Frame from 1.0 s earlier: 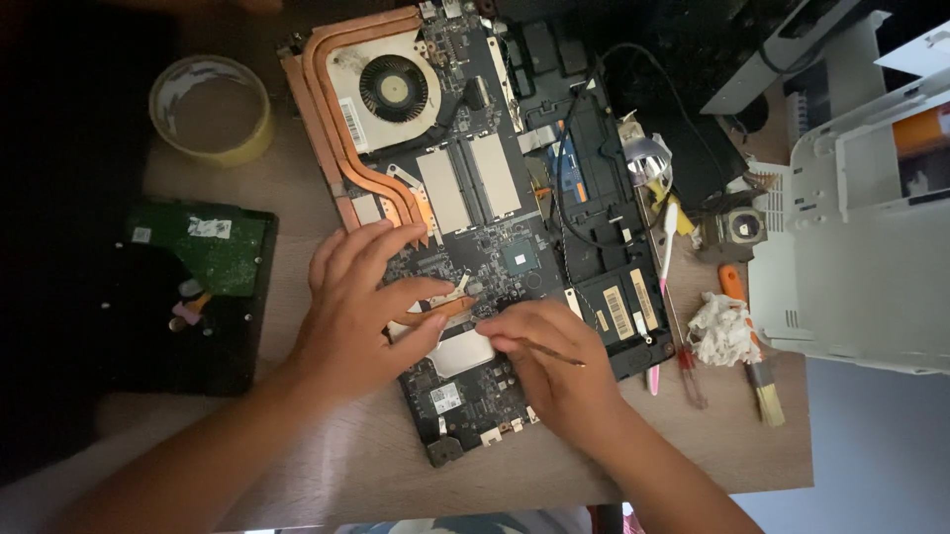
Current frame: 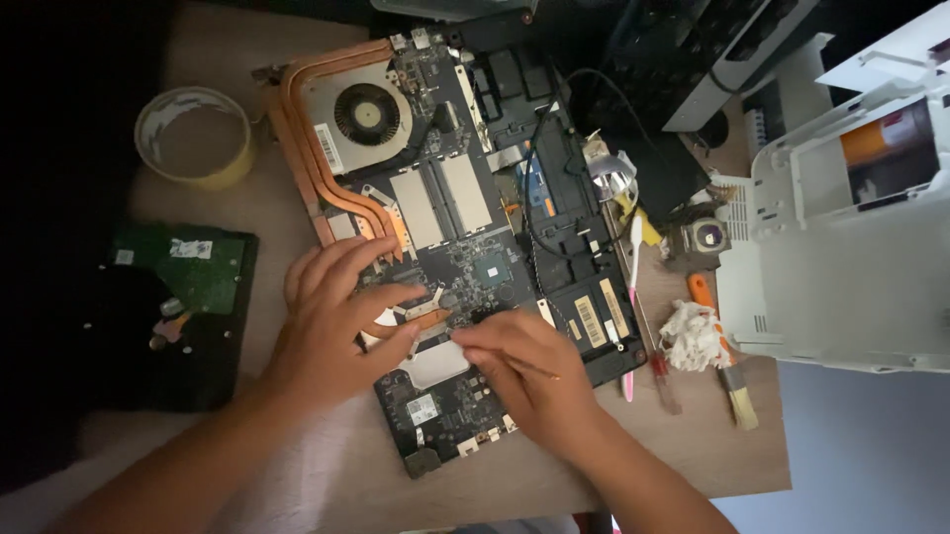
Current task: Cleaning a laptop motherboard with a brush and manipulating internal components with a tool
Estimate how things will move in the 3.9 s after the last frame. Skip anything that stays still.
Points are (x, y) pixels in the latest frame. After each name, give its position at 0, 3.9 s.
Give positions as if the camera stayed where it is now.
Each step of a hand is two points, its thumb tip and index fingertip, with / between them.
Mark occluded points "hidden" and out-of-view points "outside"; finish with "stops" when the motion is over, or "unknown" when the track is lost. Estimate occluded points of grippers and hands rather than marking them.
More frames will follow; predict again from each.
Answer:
thin metal spudger: (512, 360) (502, 316)
right hand: (477, 353)/(458, 338) outside

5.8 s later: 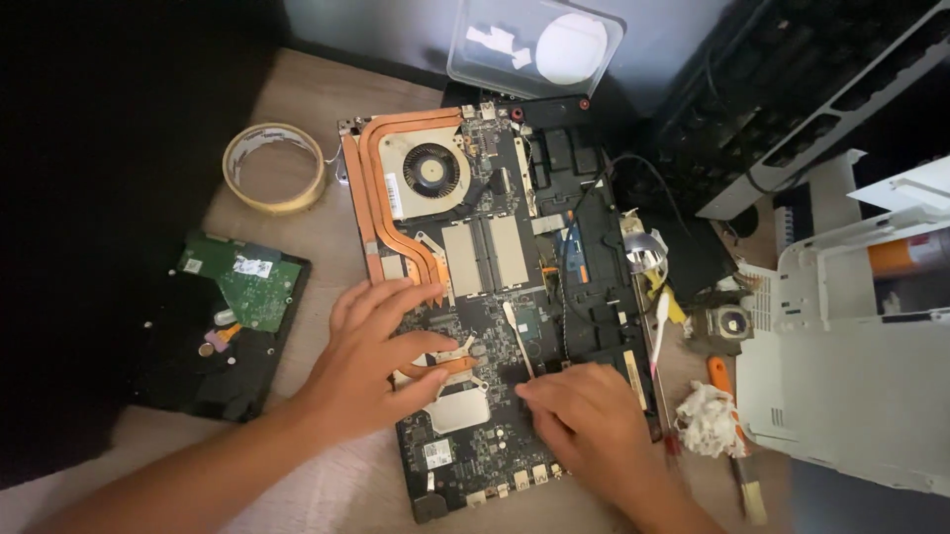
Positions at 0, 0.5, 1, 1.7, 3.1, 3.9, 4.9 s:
thin metal spudger: (525, 360) (526, 360) (522, 365) (546, 393) (581, 405) stops
left hand: (442, 371)/(449, 356) (448, 368)/(455, 347) (479, 312)/(499, 315) (464, 369)/(466, 326) (464, 377)/(474, 359) stops
right hand: (533, 399)/(522, 388) (526, 392)/(520, 384) (526, 403)/(518, 377) (539, 395)/(521, 384) (551, 390)/(532, 376) stops

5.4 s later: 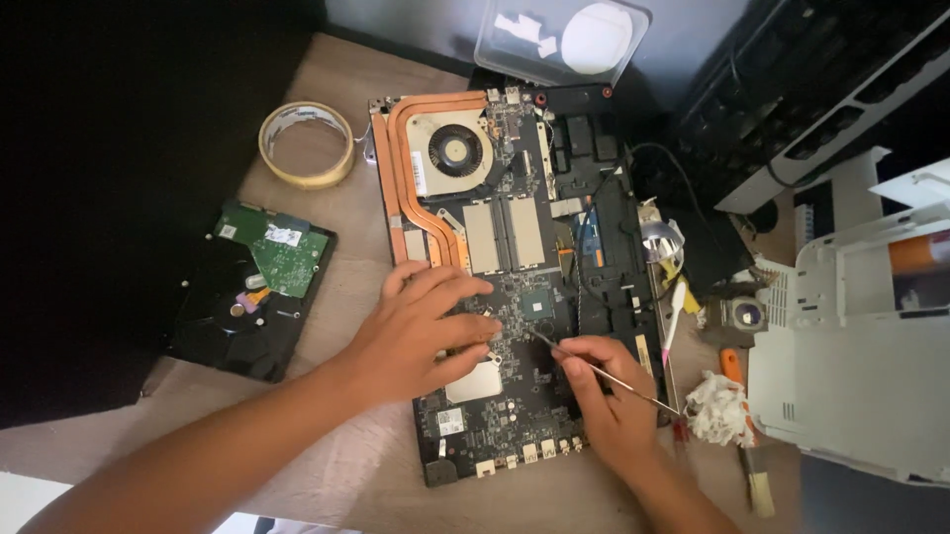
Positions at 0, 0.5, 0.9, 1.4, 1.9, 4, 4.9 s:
thin metal spudger: (609, 377) (593, 447) (762, 391) (628, 363) (735, 290) (696, 375) (696, 375)
red-handled screwdriver: (680, 426) (680, 426) (680, 426) (680, 426) (680, 426) (866, 412) (608, 418)
left hand: (485, 347)/(493, 335) (493, 354)/(500, 344) (495, 347)/(494, 336) (499, 351)/(470, 327) (498, 375)/(489, 332) (496, 342)/(483, 347) (495, 334)/(483, 338)
right hand: (574, 359)/(559, 348) (557, 443)/(538, 422) (737, 372)/(680, 371) (651, 361)/(619, 342) (740, 300)/(716, 286) outside/(929, 398) (642, 424)/(695, 381)

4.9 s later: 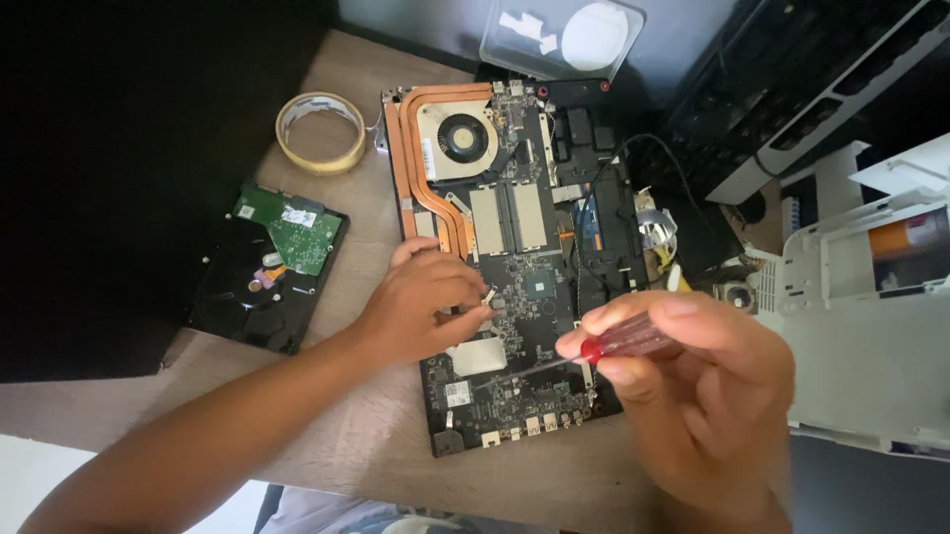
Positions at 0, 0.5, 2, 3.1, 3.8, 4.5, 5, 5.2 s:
red-handled screwdriver: (588, 352) (566, 430) (566, 422) (850, 404) (811, 375) (752, 333) (758, 322) (796, 308)
opened laptop with exposed motherboard: (522, 257) (522, 257) (522, 257) (525, 256) (505, 227) (509, 227) (499, 235) (496, 234)
left hand: (488, 312)/(477, 316) (491, 316)/(477, 324) (600, 457)/(578, 408) (428, 211)/(393, 201) (395, 194)/(361, 150) (403, 196)/(396, 174) (392, 200)/(369, 152) (427, 205)/(413, 128)
right hand: (620, 365)/(665, 318) (590, 437)/(563, 410) (598, 424)/(580, 406) (632, 247)/(645, 229) (595, 216)/(620, 177) (818, 290)/(807, 231) (897, 336)/(879, 282) (851, 319)/(843, 280)

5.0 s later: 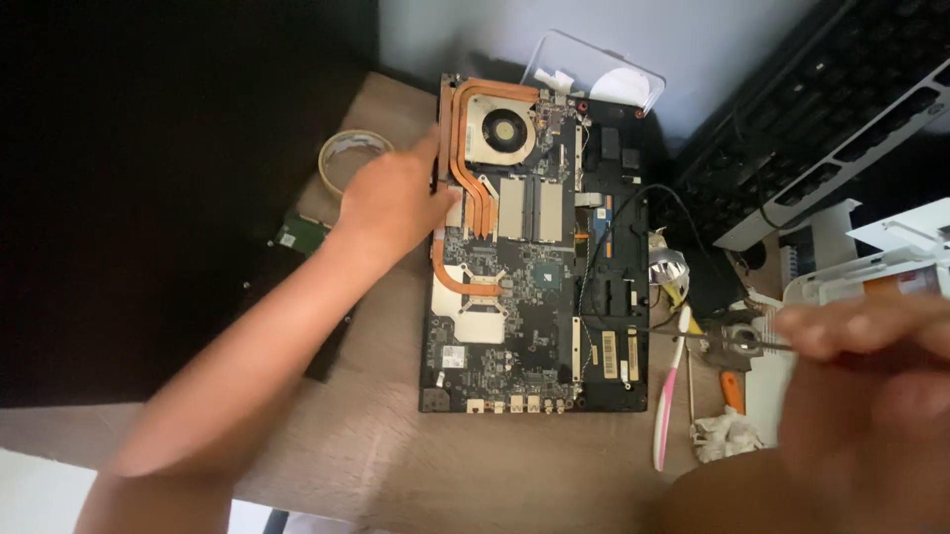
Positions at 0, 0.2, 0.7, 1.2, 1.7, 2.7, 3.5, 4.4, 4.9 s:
red-handled screwdriver: (802, 350) (830, 353) (605, 370) (604, 373) (599, 370) (589, 373) (534, 353) (568, 355) (589, 380)
left hand: (451, 195)/(437, 148) (491, 202)/(493, 131) (546, 386)/(587, 344) (558, 375)/(575, 370) (557, 373)/(571, 370) (549, 379)/(545, 379) (523, 373)/(525, 370) (546, 378)/(554, 372) (557, 400)/(559, 378)
right hand: (924, 392)/(913, 339) (876, 378)/(870, 343) (655, 408)/(639, 365) (646, 383)/(640, 370) (646, 398)/(630, 372) (621, 415)/(630, 359) (622, 378)/(626, 390) (592, 389)/(610, 351) (640, 408)/(624, 387)

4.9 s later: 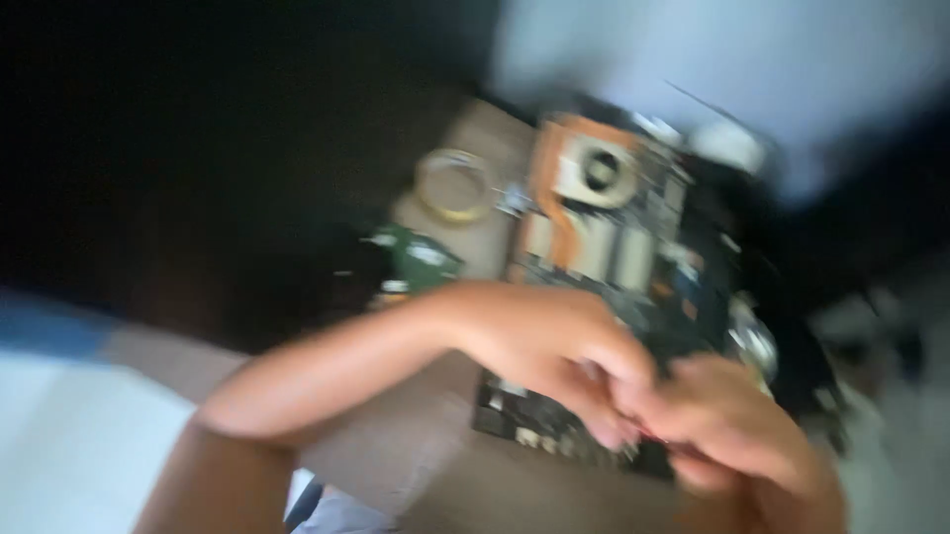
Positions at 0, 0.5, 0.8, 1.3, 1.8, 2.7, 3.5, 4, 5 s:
red-handled screwdriver: (647, 430) (675, 462) (691, 480) (632, 419) (638, 419) (649, 419) (653, 433) (654, 422) (653, 434)
left hand: (613, 446)/(615, 422) (717, 528)/(717, 510) (653, 468)/(692, 472) (612, 424)/(622, 427) (623, 436)/(621, 432) (631, 432)/(627, 431) (633, 450)/(626, 436) (636, 447)/(611, 414) (629, 437)/(629, 443)
right hand: (699, 469)/(683, 443) (857, 451)/(852, 449) (707, 480)/(728, 486) (684, 472)/(676, 439) (668, 443)/(685, 471) (700, 445)/(745, 429) outside/(688, 472) (670, 440)/(691, 431) outside/(679, 462)

